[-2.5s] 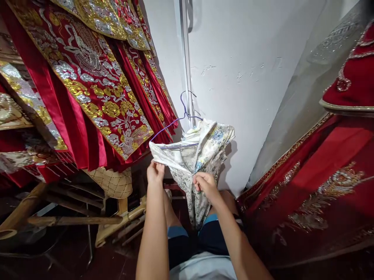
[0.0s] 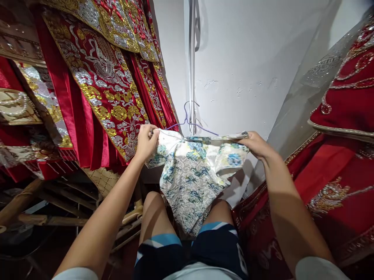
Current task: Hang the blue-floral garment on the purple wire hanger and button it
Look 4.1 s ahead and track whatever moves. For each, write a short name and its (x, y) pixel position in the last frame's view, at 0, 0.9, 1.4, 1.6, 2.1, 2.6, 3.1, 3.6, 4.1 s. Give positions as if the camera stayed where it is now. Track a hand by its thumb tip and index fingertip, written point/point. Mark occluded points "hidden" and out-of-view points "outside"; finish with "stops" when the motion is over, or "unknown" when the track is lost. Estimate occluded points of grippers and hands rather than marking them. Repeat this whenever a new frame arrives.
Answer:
blue-floral white garment: (192, 175) (196, 166) (145, 220) (146, 224) (192, 167) (191, 171) (190, 172) (191, 170) (186, 173)
purple wire hanger: (187, 126) (183, 121) (151, 174) (154, 184) (191, 118) (190, 130) stops
left hand: (157, 131)/(158, 130) (163, 138)/(161, 140) (161, 136)/(167, 154) (180, 152)/(183, 160) (166, 180)/(170, 175) (177, 185)/(174, 179) (180, 187)/(181, 183) (182, 187)/(183, 183) (175, 189)/(161, 183)
right hand: (229, 138)/(230, 141) (237, 121)/(233, 121) (202, 161)/(198, 156) (208, 172)/(206, 178) (243, 131)/(240, 137) (220, 176)/(226, 169) (190, 183)/(191, 189) (191, 184)/(191, 191) (195, 192)/(194, 198)

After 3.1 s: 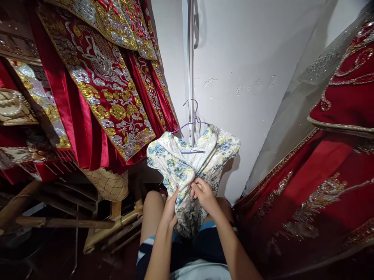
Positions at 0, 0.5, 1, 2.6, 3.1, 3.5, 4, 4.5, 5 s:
blue-floral white garment: (191, 171) (191, 169) (186, 172) (190, 165) (203, 192) (195, 210) (199, 194) (182, 184) (183, 179)
purple wire hanger: (193, 129) (193, 129) (193, 129) (186, 130) (185, 132) (185, 132) (185, 132) (185, 132) (197, 133)
left hand: (181, 186)/(182, 182) (183, 186)/(183, 182) (176, 189)/(162, 183) unknown
right hand: (191, 182)/(192, 188) (192, 183)/(191, 190) (195, 191)/(195, 197) (197, 170)/(198, 175) (207, 183)/(211, 188) (189, 199)/(188, 194) (213, 151)/(208, 147) (211, 155)/(211, 157) (208, 162)/(207, 150)

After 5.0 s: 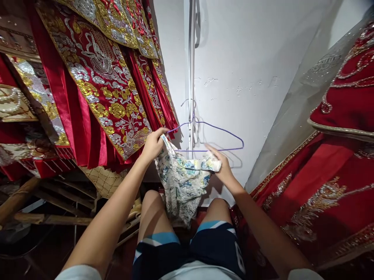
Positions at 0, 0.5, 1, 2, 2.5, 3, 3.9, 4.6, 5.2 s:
blue-floral white garment: (182, 179) (201, 171) (197, 171) (168, 210) (179, 159) (185, 173) (190, 169) (190, 165) (189, 169)
purple wire hanger: (198, 134) (194, 125) (194, 128) (187, 138) (188, 131) (188, 127) stops
left hand: (163, 137)/(169, 129) (161, 129)/(160, 127) (158, 140)/(159, 138) unknown
right hand: (208, 163)/(207, 150) (237, 140)/(232, 141) (246, 151)/(229, 148) (201, 192)/(188, 160) (207, 181)/(195, 175) (198, 185)/(200, 187) (191, 190)/(190, 195) (193, 146)/(195, 154) (195, 155)/(196, 160)

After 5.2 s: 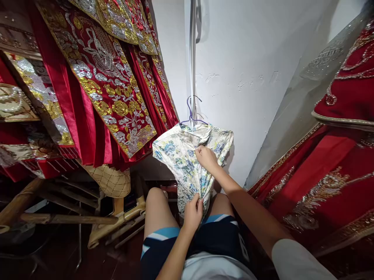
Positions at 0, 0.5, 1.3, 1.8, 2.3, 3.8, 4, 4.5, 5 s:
blue-floral white garment: (192, 165) (191, 164) (191, 163) (198, 162) (207, 184) (189, 174) (185, 171) (190, 178) (200, 169)
purple wire hanger: (192, 121) (192, 121) (192, 121) (187, 129) (184, 132) (202, 130) (202, 130) (203, 130) (202, 123)
left hand: (202, 199)/(199, 206) (200, 199)/(198, 206) (176, 127)/(178, 129) (162, 161)/(163, 165) (198, 174)/(200, 179) (163, 134)/(168, 130) (162, 132)/(165, 135) (169, 132)/(174, 129) (173, 134)/(177, 135)
right hand: (197, 151)/(198, 156) (197, 136)/(197, 139) (196, 149)/(198, 152) (203, 180)/(204, 185) (203, 182)/(198, 176) (210, 152)/(214, 156) (210, 151)/(214, 155) (206, 155)/(212, 158) (234, 132)/(244, 118)

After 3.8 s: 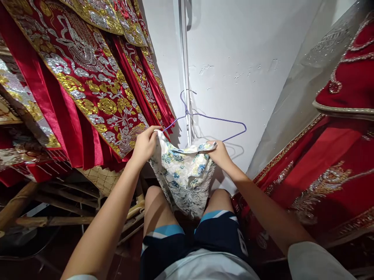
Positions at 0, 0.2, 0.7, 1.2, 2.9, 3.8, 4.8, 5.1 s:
blue-floral white garment: (184, 173) (180, 170) (185, 177) (196, 168) (194, 167) (194, 189) (194, 171) (192, 163)
purple wire hanger: (196, 127) (197, 127) (197, 127) (196, 119) (185, 118) (160, 145) (201, 125) (185, 117)
left hand: (156, 132)/(162, 128) (156, 130)/(159, 133) (163, 130)/(168, 126) (167, 132)/(171, 132) (174, 170)/(175, 175) (177, 154)/(154, 133) unknown
right hand: (205, 150)/(210, 153) (205, 148)/(210, 152) (201, 153)/(208, 156) (231, 128)/(241, 112) (205, 126)/(196, 134) (182, 170)/(181, 166) (254, 132)/(251, 138) (239, 119)/(234, 124)

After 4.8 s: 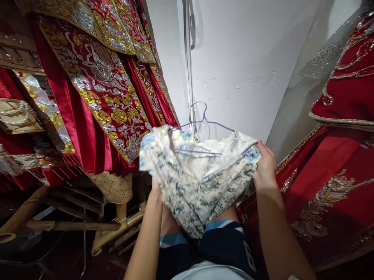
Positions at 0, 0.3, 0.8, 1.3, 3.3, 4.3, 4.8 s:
blue-floral white garment: (198, 177) (196, 169) (194, 174) (190, 173) (195, 160) (198, 201) (194, 186)
purple wire hanger: (204, 132) (189, 125) (192, 133) (192, 133) (188, 132) (197, 132) (197, 132)
right hand: (256, 140)/(253, 145) (241, 127)/(236, 131) (202, 182)/(203, 188) (193, 185)/(193, 193) (200, 163)/(199, 170) (194, 174)/(192, 174) (200, 148)/(203, 154)

